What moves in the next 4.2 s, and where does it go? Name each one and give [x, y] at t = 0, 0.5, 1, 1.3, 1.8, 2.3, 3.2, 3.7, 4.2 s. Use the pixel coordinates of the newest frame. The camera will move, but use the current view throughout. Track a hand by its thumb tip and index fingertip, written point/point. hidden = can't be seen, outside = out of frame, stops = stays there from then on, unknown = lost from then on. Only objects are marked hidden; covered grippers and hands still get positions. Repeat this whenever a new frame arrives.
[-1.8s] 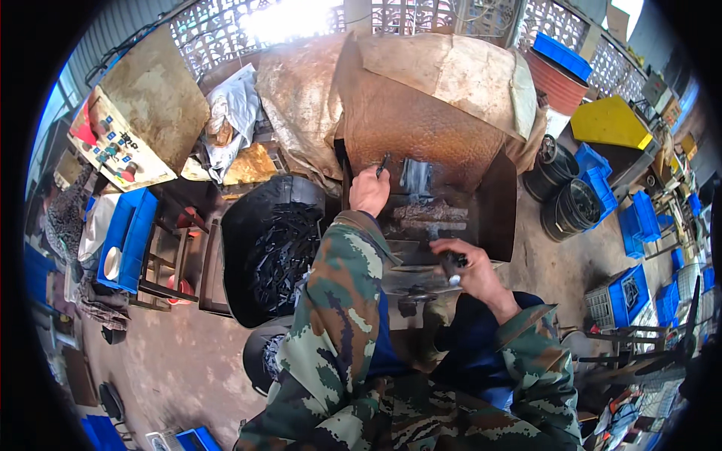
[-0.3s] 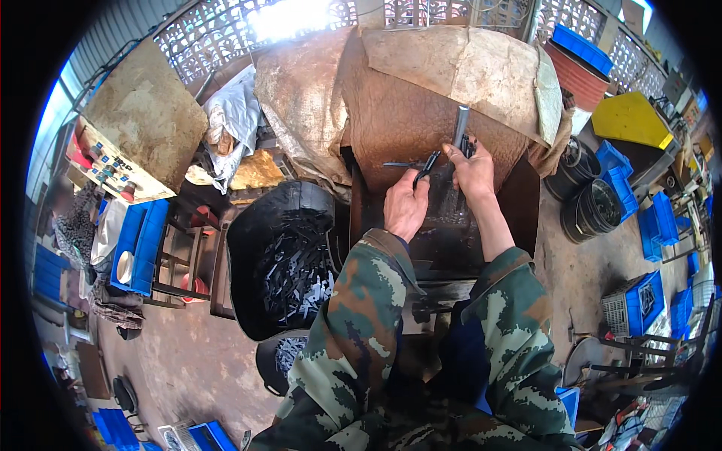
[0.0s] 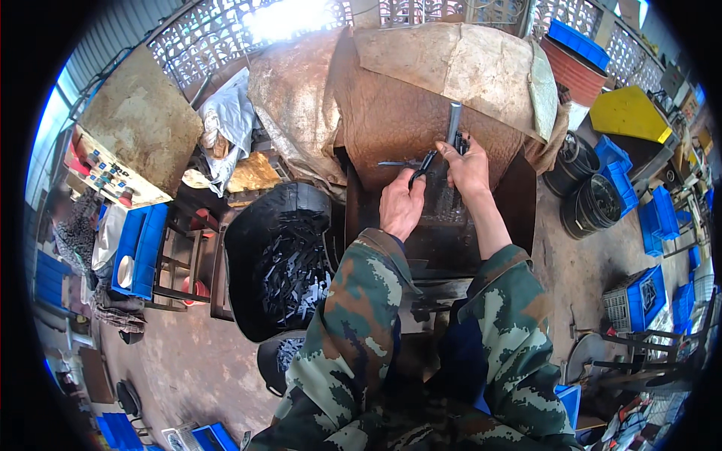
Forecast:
hinged metal jig with rod handle: [448, 175] [440, 174] [423, 172] [437, 171] [430, 177] stops
thick stack of dark metal blanks: [461, 144] [455, 144] [442, 139] [474, 147] [542, 229] [620, 360] [593, 397] [608, 395] outside
small bunch of dark metal blanks: [423, 166] [418, 168] [406, 156] [423, 145] [493, 176] [583, 289] [610, 372] [624, 365] [577, 357]
left hand: [420, 178]/[416, 180] [421, 180]/[417, 180] [404, 170]/[407, 174] [436, 159]/[442, 163] [502, 187]/[510, 192] [579, 305]/[584, 313] [609, 392]/[614, 381] [624, 385]/[624, 370] [572, 357]/[570, 348]
right hand: [438, 144]/[448, 145] [437, 145]/[448, 142] [421, 144]/[438, 135] [461, 145]/[470, 145] [575, 200]/[567, 201] [628, 351]/[633, 327] [571, 421]/[581, 394] [595, 415]/[585, 409] outside

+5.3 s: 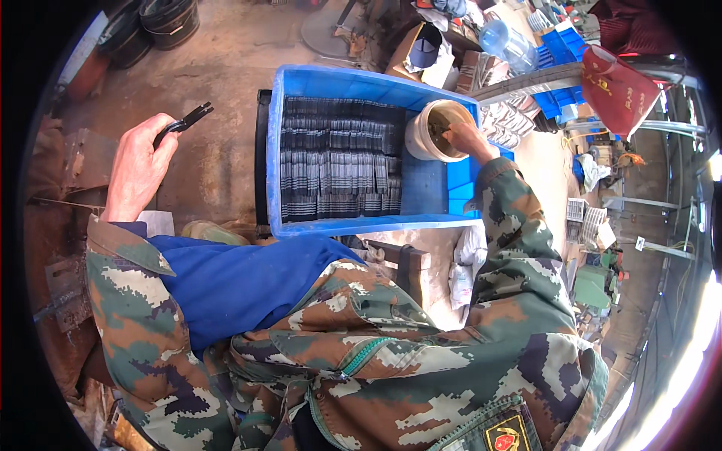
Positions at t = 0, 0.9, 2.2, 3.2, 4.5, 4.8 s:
thick stack of dark metal blanks: [442, 126] [403, 153] [398, 178] [391, 177] hidden hidden
right hand: [443, 135]/[451, 136] [407, 162]/[403, 172] [398, 170]/[399, 164] [388, 167]/[393, 161] [375, 120]/[367, 122] [172, 132]/[173, 130]

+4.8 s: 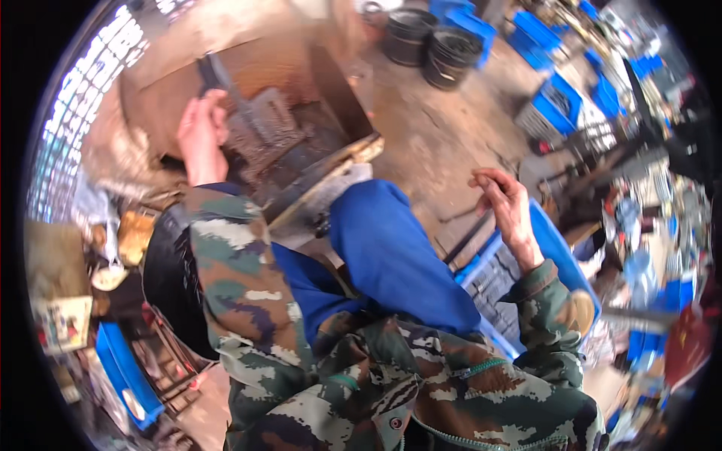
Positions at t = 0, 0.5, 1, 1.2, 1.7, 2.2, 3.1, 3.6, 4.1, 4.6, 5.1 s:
hinged metal jig with rod handle: [250, 121] [264, 104] [251, 61] [256, 51] [256, 56] [265, 103] [279, 173] stops
small bunch of dark metal blanks: [210, 77] [207, 99] [213, 82] [222, 73] [226, 78] [212, 87] [250, 136] [251, 110] [260, 144] [256, 146] [254, 149]
curved metal blank: hidden hidden hidden hidden hidden hidden hidden [274, 116] [280, 123] [305, 115] [326, 111]
left hand: [213, 94]/[218, 95] [215, 111]/[223, 110] [220, 94]/[231, 97] [225, 87]/[235, 87] [230, 90]/[238, 92] [219, 101]/[224, 104] [245, 146]/[242, 145] [259, 118]/[267, 122] [253, 160]/[261, 160] [249, 163]/[255, 156] [248, 164]/[254, 156]
right hand: [484, 178]/[475, 174] [239, 68]/[249, 63] [239, 64]/[246, 56] [249, 53]/[253, 48] [251, 61]/[247, 56] [251, 91]/[258, 88] [293, 121]/[286, 119] [276, 96]/[270, 98] [278, 100]/[274, 103] [289, 106]/[286, 105] [305, 104]/[301, 107]

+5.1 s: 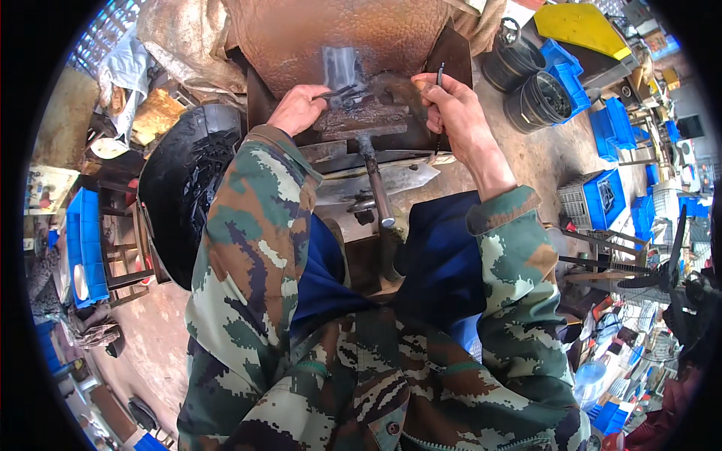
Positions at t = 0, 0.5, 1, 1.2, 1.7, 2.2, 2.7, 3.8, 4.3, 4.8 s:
hinged metal jig with rod handle: [364, 138] [364, 138] [355, 145] [363, 106] [376, 46] [377, 18] [347, 66] [356, 66] stops
small bunch of dark metal blanks: [337, 92] [331, 84] [327, 68] [328, 42] [336, 29] [230, 112] [180, 175] [206, 194] [205, 204] [189, 165]
curved metal blank: [438, 104] [401, 124] [385, 181] [404, 106] [403, 1] [400, 1] hidden [394, 1] stops
left hand: [323, 104]/[332, 99] [314, 91]/[312, 92] [310, 81]/[313, 84] [318, 54]/[315, 54] [329, 46]/[329, 50] [331, 43]/[335, 49] [182, 187]/[184, 188] [204, 205]/[201, 200] [204, 214]/[204, 206] [183, 187]/[192, 185]
right hand: [423, 86]/[415, 84] [398, 133]/[391, 125] [393, 183]/[367, 171] [384, 121]/[379, 102] [376, 6]/[378, 9] [376, 1]/[376, 2] [355, 3]/[362, 5] [366, 7]/[369, 6] stops

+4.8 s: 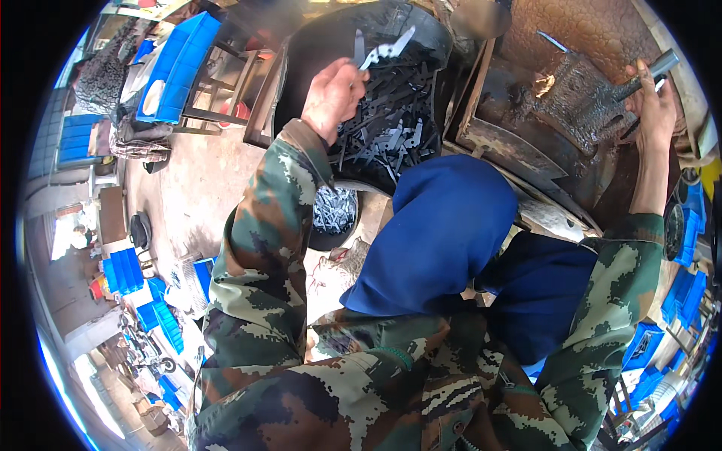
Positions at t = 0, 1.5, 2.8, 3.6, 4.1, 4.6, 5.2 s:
hinged metal jig with rod handle: [598, 98] [615, 109] [644, 78] [644, 83] [620, 118] [619, 121] [599, 163]
small bunch of dark metal blanks: [378, 53] [620, 57] [630, 61] [632, 64] [619, 68] [626, 62] [600, 59]
curved metal blank: [659, 86] hidden [661, 88] [662, 89] hidden hidden [601, 189]
left hand: [355, 70]/[366, 75] [619, 82]/[625, 89] [625, 77]/[631, 91] [630, 82]/[634, 96] [622, 78]/[627, 91] [634, 80]/[636, 89] [602, 76]/[599, 77]
right hand: [639, 66]/[638, 63] [631, 56]/[630, 60] [642, 66]/[642, 67] [644, 71]/[644, 67] [632, 60]/[632, 65] [635, 59]/[635, 65] [585, 185]/[592, 173]

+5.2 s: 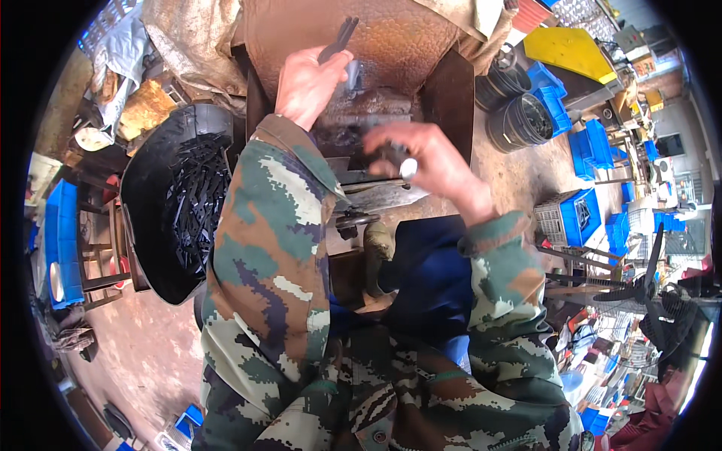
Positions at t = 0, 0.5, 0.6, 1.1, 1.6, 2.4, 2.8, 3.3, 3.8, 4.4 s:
hinged metal jig with rod handle: [375, 133] [373, 163] [373, 163] [373, 163] [373, 163] [373, 163] [373, 163] [373, 163] [368, 164] [372, 101]
small bunch of dark metal blanks: [337, 42] [330, 101] [333, 106] [348, 65] [324, 77] [341, 107] [354, 114] [324, 88] [338, 73] [342, 31]
curved metal blank: [393, 153] [412, 132] [429, 114] [416, 103] [413, 102] [425, 101] [427, 105] [443, 123] [402, 197] [428, 69]
curved metal blank: hidden [358, 118] [358, 118] [375, 83] [382, 90] [398, 88] [404, 88] [433, 115] hidden hidden
left hand: [345, 55]/[347, 57] [324, 117]/[320, 111] [329, 122]/[328, 120] [361, 81]/[364, 84] [320, 91]/[327, 95] [332, 117]/[342, 114] [341, 117]/[344, 111] [311, 98]/[310, 98] [329, 86]/[327, 87] [337, 45]/[335, 46]
right hand: [375, 162]/[372, 148] [400, 146]/[390, 141] [410, 128]/[400, 123] [398, 76]/[393, 73] [396, 75]/[388, 72] [423, 64]/[405, 67] [432, 67]/[411, 69] [420, 105]/[417, 108] [402, 200]/[382, 187] [390, 63]/[393, 58]

